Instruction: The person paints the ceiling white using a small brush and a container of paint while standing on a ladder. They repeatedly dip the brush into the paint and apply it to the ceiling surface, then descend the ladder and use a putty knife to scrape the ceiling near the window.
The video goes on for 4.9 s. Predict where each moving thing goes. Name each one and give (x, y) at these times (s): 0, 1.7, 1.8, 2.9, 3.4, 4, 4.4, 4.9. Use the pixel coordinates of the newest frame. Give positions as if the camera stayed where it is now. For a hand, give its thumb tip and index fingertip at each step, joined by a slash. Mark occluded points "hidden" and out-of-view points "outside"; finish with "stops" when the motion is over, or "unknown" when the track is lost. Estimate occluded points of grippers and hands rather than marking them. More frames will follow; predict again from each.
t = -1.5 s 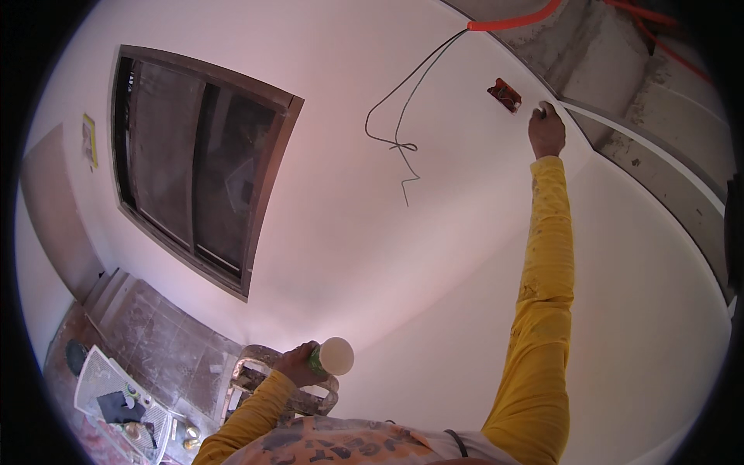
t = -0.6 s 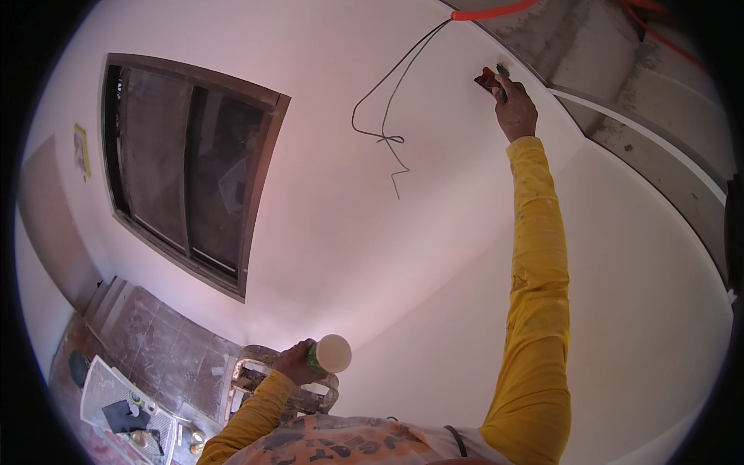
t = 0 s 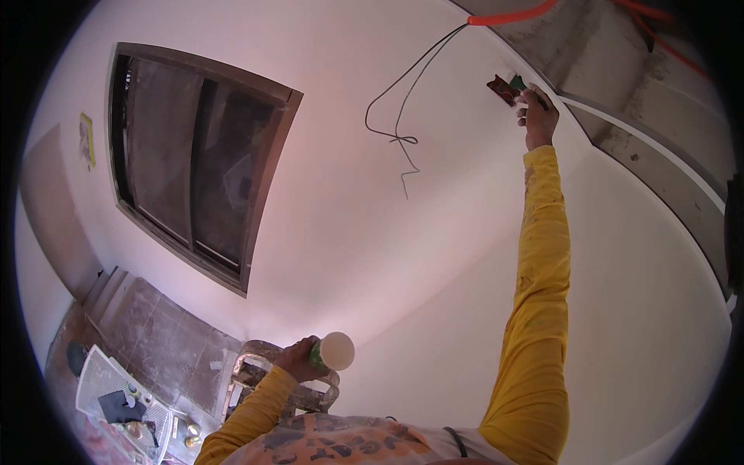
green paper cup of paint: (334, 351) (332, 357) (331, 354) (325, 351) (321, 347) (320, 346) (320, 346) (325, 349)
green-handled paintbrush: (521, 86) (568, 129) (571, 130) (581, 151) (567, 143) (558, 121) (546, 111) (544, 121)
right hand: (526, 91)/(526, 86) (571, 131)/(571, 127) (573, 134)/(574, 129) (579, 148)/(578, 146) (564, 135)/(565, 137) (559, 118)/(556, 121) (544, 105)/(545, 108) (551, 129)/(545, 129)

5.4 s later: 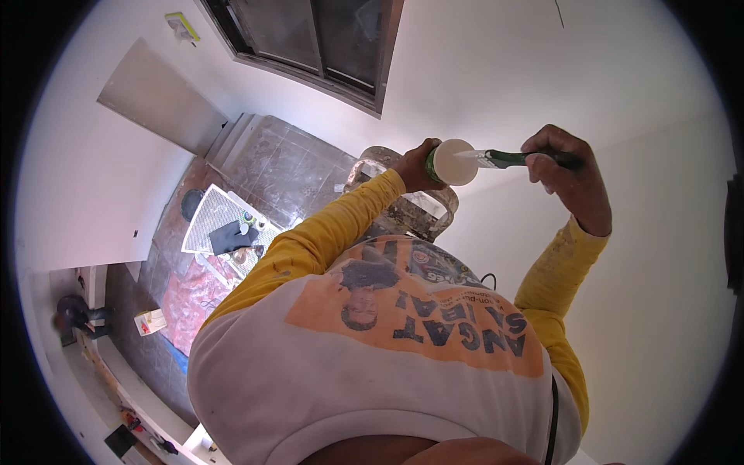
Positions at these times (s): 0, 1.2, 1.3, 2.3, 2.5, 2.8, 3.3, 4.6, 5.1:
green paper cup of paint: (451, 163) (429, 140) (421, 141) (436, 123) (426, 132) stops
green-handled paintbrush: (511, 159) (449, 150) (439, 141) (494, 121) (620, 56) hidden hidden hidden hidden
left hand: (446, 188)/(442, 146) (424, 175)/(413, 133) (419, 175)/(410, 133) (439, 151)/(419, 109) (429, 157)/(410, 122) (426, 151)/(408, 125) stops
right hand: (532, 156)/(528, 155) (473, 133)/(473, 134) (471, 125)/(478, 139) (521, 137)/(514, 140) (640, 107)/(632, 84) unknown

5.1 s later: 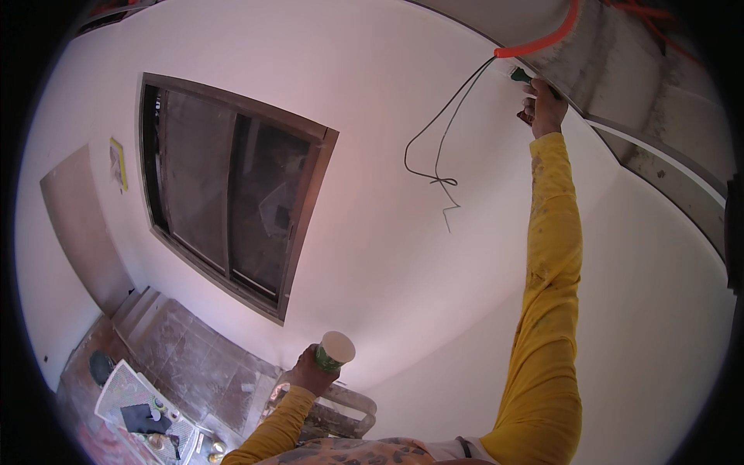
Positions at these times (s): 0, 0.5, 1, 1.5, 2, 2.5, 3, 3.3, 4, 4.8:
green-handled paintbrush: (521, 76) (496, 48) (465, 68) (425, 32) (438, 34) (484, 54) (537, 95) (469, 48) (472, 49) (536, 85)
right hand: (533, 81)/(533, 83) (512, 70)/(514, 63) (459, 66)/(465, 58) (427, 49)/(428, 36) (443, 48)/(443, 33) (490, 67)/(487, 51) (536, 98)/(536, 84) (473, 65)/(476, 49) (471, 64)/(478, 48) (537, 94)/(540, 80)

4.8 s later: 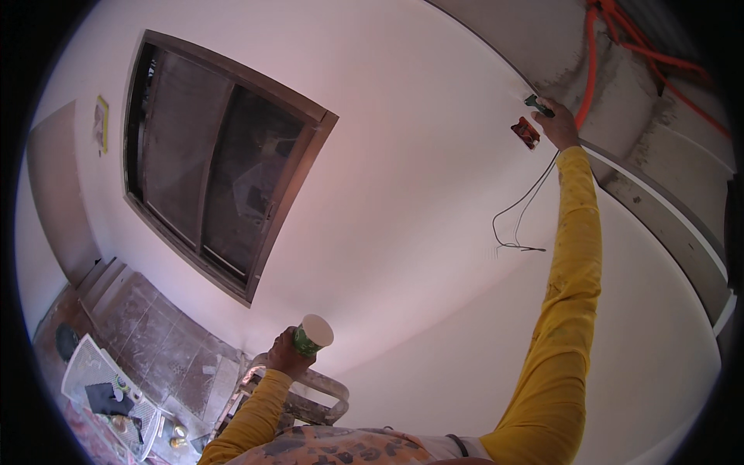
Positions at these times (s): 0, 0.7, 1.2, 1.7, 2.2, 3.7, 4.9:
green-handled paintbrush: (535, 103) (468, 42) (468, 37) (511, 81) (474, 50) (535, 142) (561, 157)
right hand: (534, 112)/(539, 100) (470, 55)/(474, 40) (464, 38)/(466, 31) (517, 82)/(515, 74) (471, 52)/(474, 46) (547, 160)/(546, 152) (567, 173)/(570, 166)

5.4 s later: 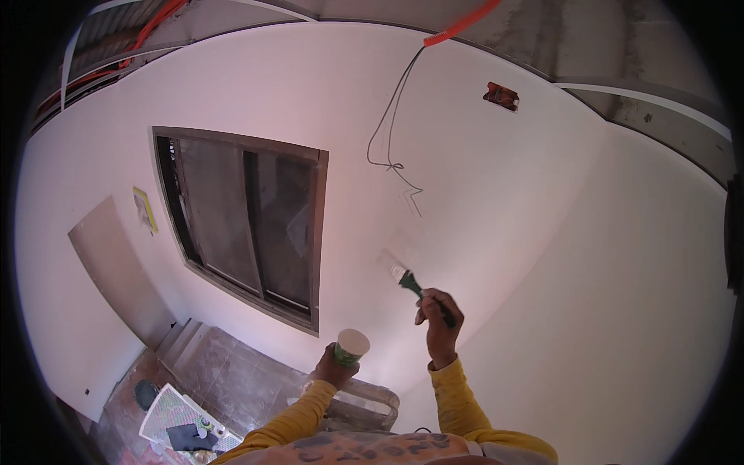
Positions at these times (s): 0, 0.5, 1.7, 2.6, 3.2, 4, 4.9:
green-handled paintbrush: (412, 282) (517, 173) (528, 102) (515, 99) (490, 79) (515, 107) (558, 111)
right hand: (431, 302)/(429, 293) (509, 200)/(517, 184) (523, 128)/(528, 110) (506, 123)/(511, 104) (492, 104)/(493, 85) (509, 121)/(516, 105) (545, 104)/(553, 104)

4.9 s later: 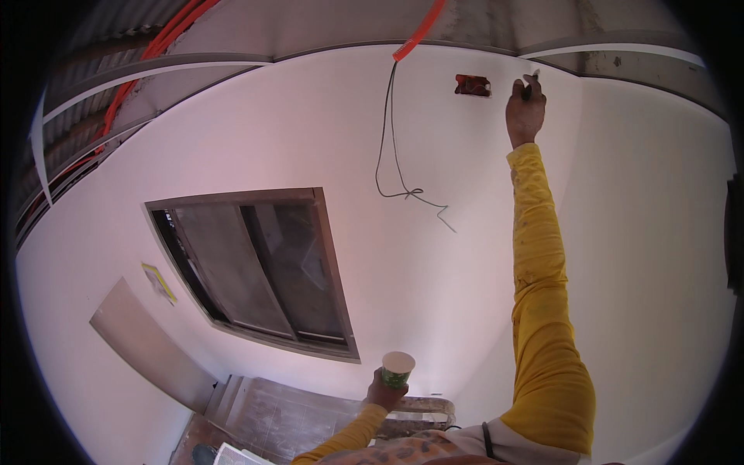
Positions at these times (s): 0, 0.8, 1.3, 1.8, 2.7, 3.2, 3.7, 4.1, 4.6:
green-handled paintbrush: (530, 84) (495, 67) (474, 69) (452, 71) (521, 125) (466, 311) (427, 369) (408, 374) (413, 370)
left hand: (406, 386)/(382, 370) (404, 387)/(382, 369) (405, 387)/(381, 370) (405, 386)/(381, 371) (408, 388)/(384, 371) (412, 388)/(386, 369) (412, 392)/(388, 370) (413, 393)/(394, 370) (417, 393)/(398, 370)
right hand: (516, 81)/(523, 78) (460, 56)/(471, 62) (455, 67)/(465, 70) (424, 75)/(434, 71) (521, 128)/(518, 123) (489, 297)/(480, 301) (433, 364)/(433, 366) (406, 379)/(409, 369) (414, 375)/(411, 366)

